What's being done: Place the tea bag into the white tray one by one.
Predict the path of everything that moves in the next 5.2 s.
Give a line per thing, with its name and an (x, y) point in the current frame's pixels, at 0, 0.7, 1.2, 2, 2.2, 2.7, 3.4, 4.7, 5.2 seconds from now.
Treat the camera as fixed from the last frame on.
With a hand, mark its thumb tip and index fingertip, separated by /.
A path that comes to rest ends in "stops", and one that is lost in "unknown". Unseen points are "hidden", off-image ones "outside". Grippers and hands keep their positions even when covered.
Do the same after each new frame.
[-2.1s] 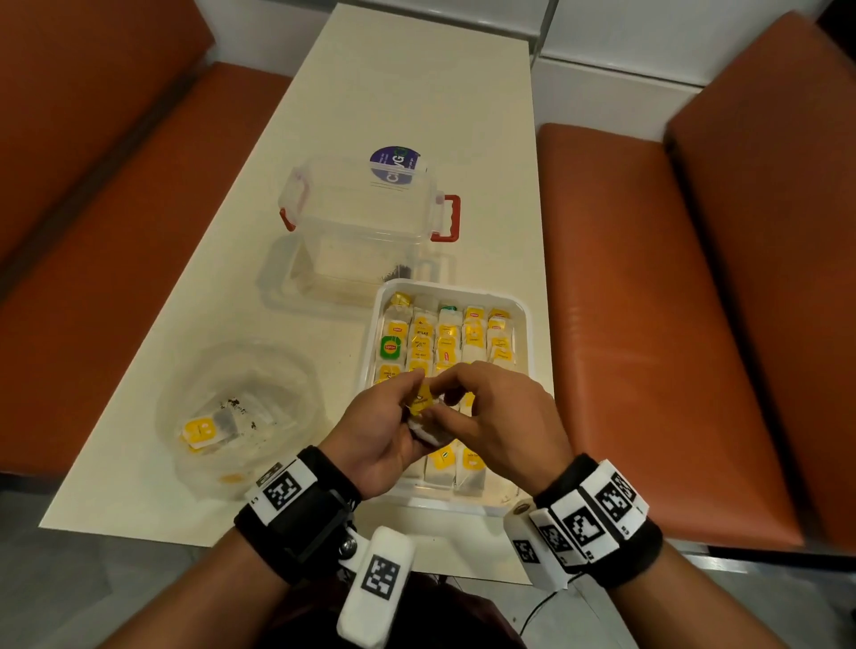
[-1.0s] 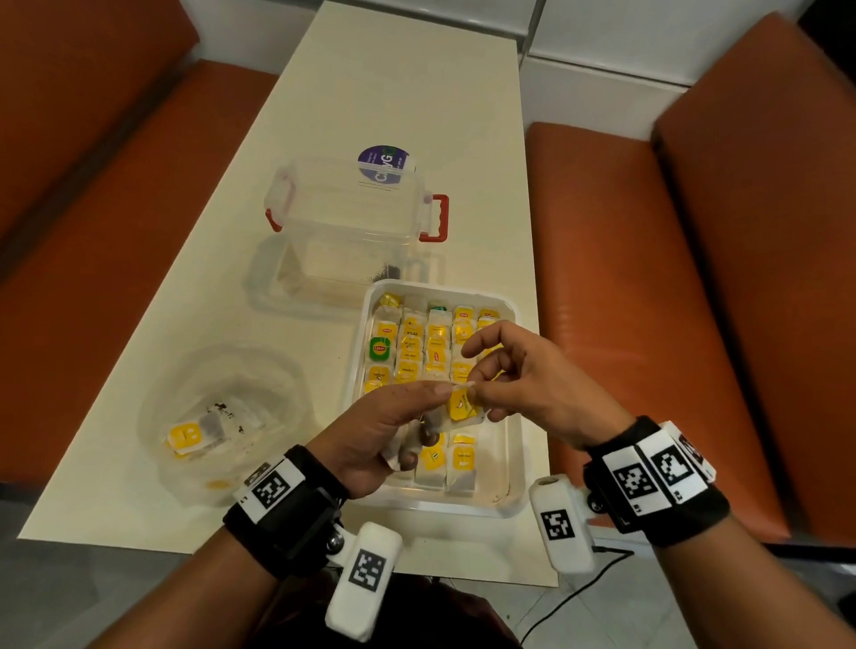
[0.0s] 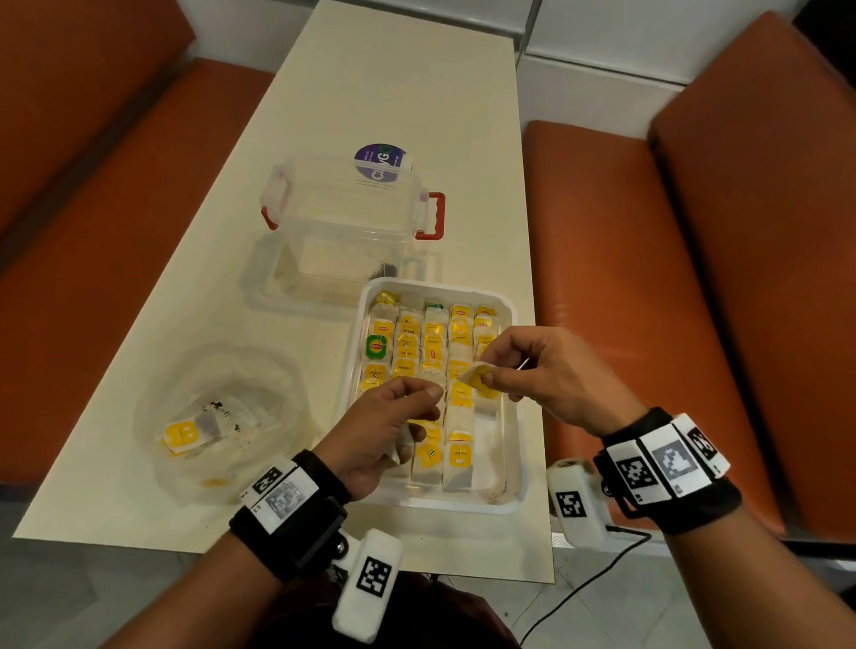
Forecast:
tea bag with yellow tag: (477, 379) (490, 419) (486, 408) hidden hidden hidden hidden hidden hidden
tea bag with yellow tag: (401, 447) (404, 428) (400, 423) (399, 410) (404, 410) (424, 406) (443, 396) (484, 412) (485, 412)
left hand: (443, 390)/(441, 391) (400, 434)/(429, 397) (394, 432)/(423, 391) (395, 409)/(423, 380) (399, 405)/(430, 379) (405, 408)/(444, 391) (450, 415)/(452, 410) (408, 421)/(409, 420) (400, 423)/(401, 421)
right hand: (478, 377)/(484, 370) (492, 408)/(493, 403) (496, 388)/(487, 389) (449, 389)/(449, 380) (403, 429)/(410, 396) (435, 392)/(437, 394) (454, 376)/(456, 377) (492, 397)/(495, 399) (490, 389)/(499, 397)

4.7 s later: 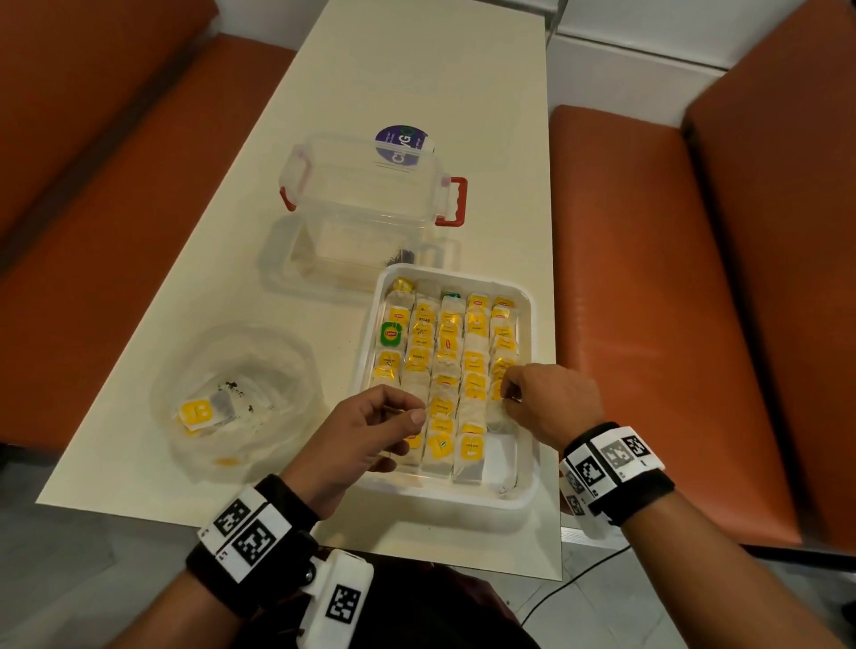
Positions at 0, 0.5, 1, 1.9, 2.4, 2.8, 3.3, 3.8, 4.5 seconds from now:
tea bag with yellow tag: (205, 411) (205, 411) (205, 411) hidden hidden hidden (200, 447) (187, 434) (205, 443)
clear plastic bag: (238, 403) (238, 403) (238, 403) (238, 403) (238, 403) (211, 434) (212, 435) (212, 430) (219, 431)
left hand: (421, 412)/(422, 410) (413, 413)/(414, 412) (402, 413)/(403, 413) (225, 400)/(256, 406) (221, 440)/(247, 440) (189, 435)/(218, 402) (199, 427)/(209, 412) (213, 445)/(201, 430) (220, 435)/(221, 414)
right hand: (507, 391)/(510, 392) (506, 383)/(514, 391) (496, 389)/(507, 387) (324, 441)/(323, 411) (257, 466)/(264, 441) (244, 498)/(266, 474) stops

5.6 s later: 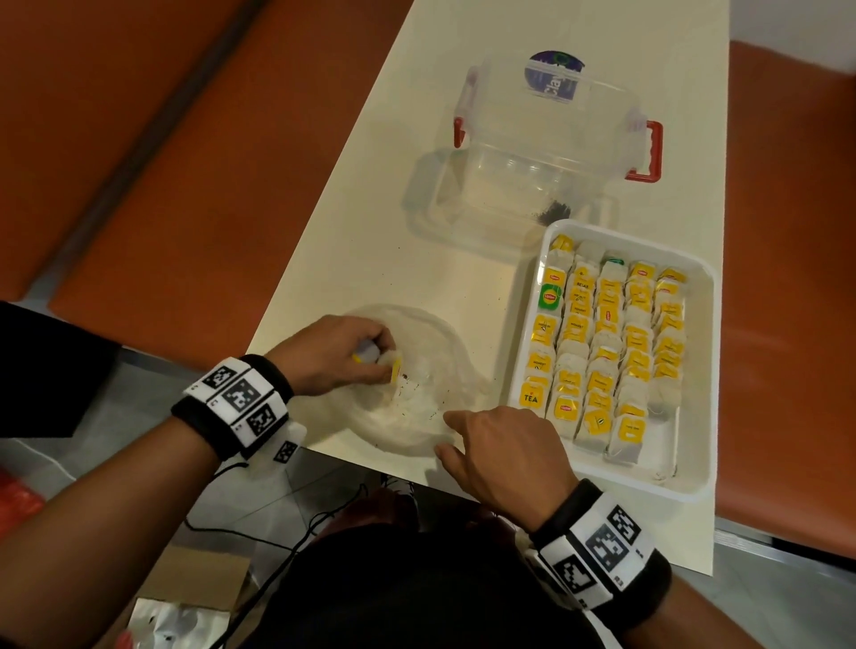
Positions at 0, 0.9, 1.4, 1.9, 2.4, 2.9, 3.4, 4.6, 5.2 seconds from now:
tea bag with yellow tag: (379, 360) (484, 314) (620, 322) (727, 357) (748, 371) (720, 392) (676, 429) (676, 412) hidden
tea bag with yellow tag: hidden hidden hidden hidden hidden hidden hidden (636, 384) (658, 381)
clear plastic bag: (411, 379) (439, 362) stops
left hand: (398, 373)/(391, 363) (491, 320)/(484, 322) (613, 346)/(598, 326) (712, 369)/(700, 347) (764, 392)/(717, 398) (684, 378)/(671, 387) (669, 383)/(652, 389) (652, 400)/(640, 362) (637, 353)/(649, 344)
right hand: (437, 437)/(448, 419) (522, 321)/(511, 319) (632, 309)/(633, 309) (732, 333)/(731, 338) (753, 362)/(749, 354) (727, 385)/(736, 383) (675, 424)/(683, 420) (675, 384)/(674, 380) (674, 396)/(675, 411)

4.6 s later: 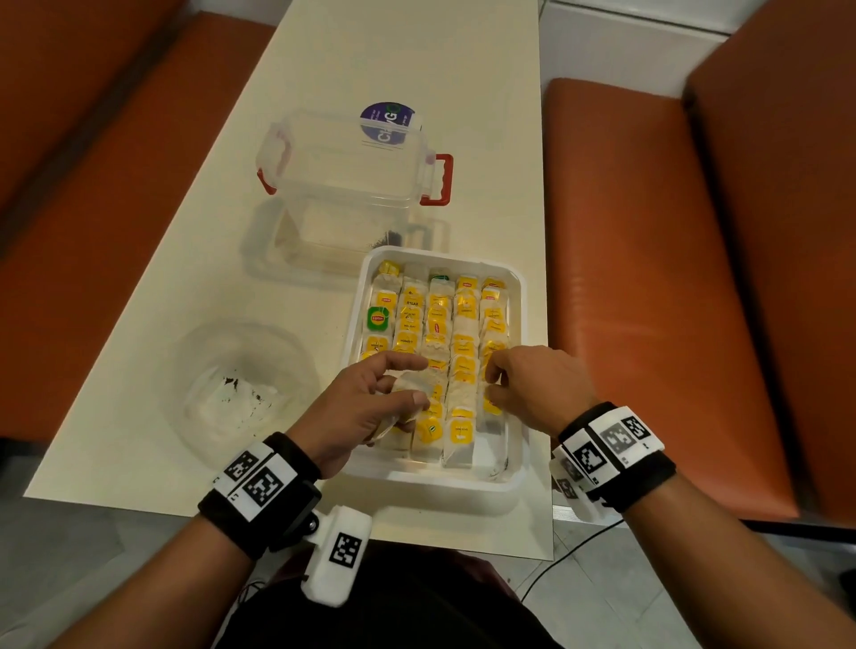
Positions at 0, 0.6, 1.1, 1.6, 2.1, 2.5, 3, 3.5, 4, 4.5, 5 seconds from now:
tea bag with yellow tag: (413, 387) (426, 381) (439, 382) (450, 398) (488, 404) (503, 426) (490, 449) (488, 432) stops
tea bag with yellow tag: hidden (395, 405) (400, 412) (413, 416) (425, 420) (435, 423) (426, 410) (420, 410) (426, 408) (437, 397) (451, 390)
left hand: (429, 399)/(427, 365) (418, 358)/(431, 348) (423, 362)/(434, 355) (427, 364)/(437, 362) (492, 417)/(479, 399) (475, 388)/(468, 375) (417, 416)/(445, 376) (414, 409)/(436, 381) (421, 404)/(431, 384) (432, 401)/(438, 379) (451, 397)/(447, 385)
right hand: (488, 381)/(490, 378) (430, 391)/(456, 406) (462, 382)/(459, 379) (475, 390)/(476, 370) (497, 393)/(493, 365) (506, 419)/(497, 409) (495, 432)/(479, 430) (497, 402)/(492, 395) (496, 394)/(492, 391) (485, 388)/(494, 386) (460, 387)/(463, 382)

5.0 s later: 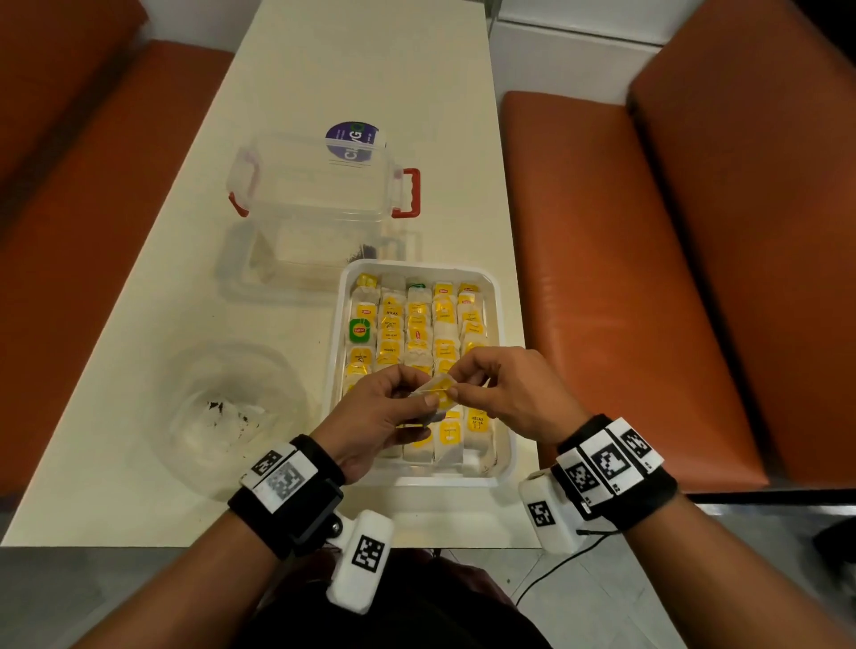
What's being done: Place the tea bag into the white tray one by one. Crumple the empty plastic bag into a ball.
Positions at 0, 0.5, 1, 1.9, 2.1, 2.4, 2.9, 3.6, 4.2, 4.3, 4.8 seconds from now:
tea bag with yellow tag: (437, 392) (446, 407) (478, 426) (478, 431) (478, 428) (475, 435) hidden hidden hidden hidden hidden
clear plastic bag: (233, 419) (233, 419) (233, 419) (233, 419) (233, 419) (233, 419) (233, 419) (211, 401) (197, 401) (176, 396) (229, 381)
left hand: (438, 398)/(433, 387) (456, 426)/(455, 417) (407, 395)/(408, 393) (390, 415)/(390, 415) (389, 413)/(389, 413) (385, 410)/(385, 409) (183, 349)/(171, 345) (129, 409)/(164, 371) (163, 346)/(218, 350) (170, 344)/(224, 349) (221, 379)/(242, 369)
right hand: (446, 388)/(448, 383) (456, 399)/(454, 392) (479, 409)/(475, 404) (490, 404)/(478, 408) (485, 403)/(476, 400) (454, 394)/(466, 395) (306, 392)/(321, 361) (290, 369)/(264, 363) (210, 388)/(208, 376) (150, 413)/(170, 407) (245, 369)/(240, 362)

